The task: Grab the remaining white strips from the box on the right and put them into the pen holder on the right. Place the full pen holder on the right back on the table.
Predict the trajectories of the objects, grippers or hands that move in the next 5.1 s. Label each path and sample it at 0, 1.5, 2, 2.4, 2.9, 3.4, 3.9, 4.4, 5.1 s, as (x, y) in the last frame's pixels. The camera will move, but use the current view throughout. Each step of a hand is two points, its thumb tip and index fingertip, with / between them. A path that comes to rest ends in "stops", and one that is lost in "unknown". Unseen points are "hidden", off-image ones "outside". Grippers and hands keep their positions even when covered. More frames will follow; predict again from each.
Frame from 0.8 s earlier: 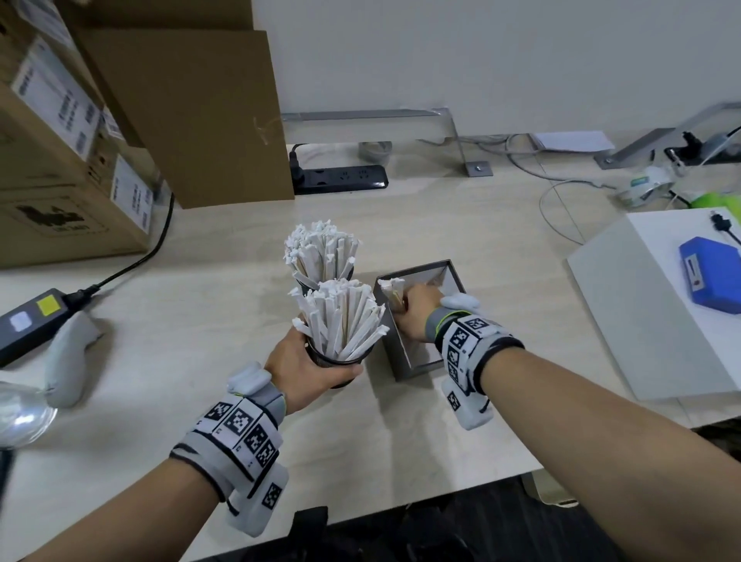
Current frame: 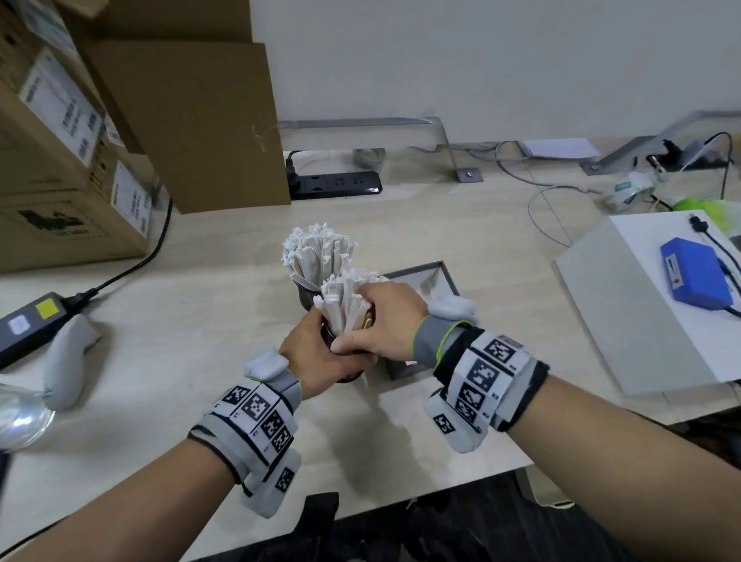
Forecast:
black mesh pen holder with white strips: (344, 333) (344, 342) (341, 346) (336, 347) (335, 340) (314, 327) (284, 326) (260, 322) (238, 276)
open dark gray box with white interior: (421, 311) (421, 311) (423, 316) (422, 323) (411, 314) (411, 314) (411, 314) (411, 314) (407, 277)
small bunch of white strips: hidden (411, 307) (403, 311) (397, 319) (426, 254) (339, 283) hidden hidden hidden
left hand: (368, 360)/(348, 316) (365, 367)/(333, 326) (361, 371)/(331, 332) (357, 371)/(324, 333) (357, 361)/(323, 322) (342, 350)/(307, 315) (318, 353)/(289, 327) (291, 343)/(260, 314) (269, 297)/(222, 271)
right hand: (328, 346)/(350, 325) (409, 336)/(420, 320) (407, 341)/(405, 354) (389, 341)/(398, 348) (388, 230)/(388, 277) (313, 277)/(328, 245) (283, 302)/(285, 245) (289, 308)/(300, 245) (383, 329)/(389, 294)

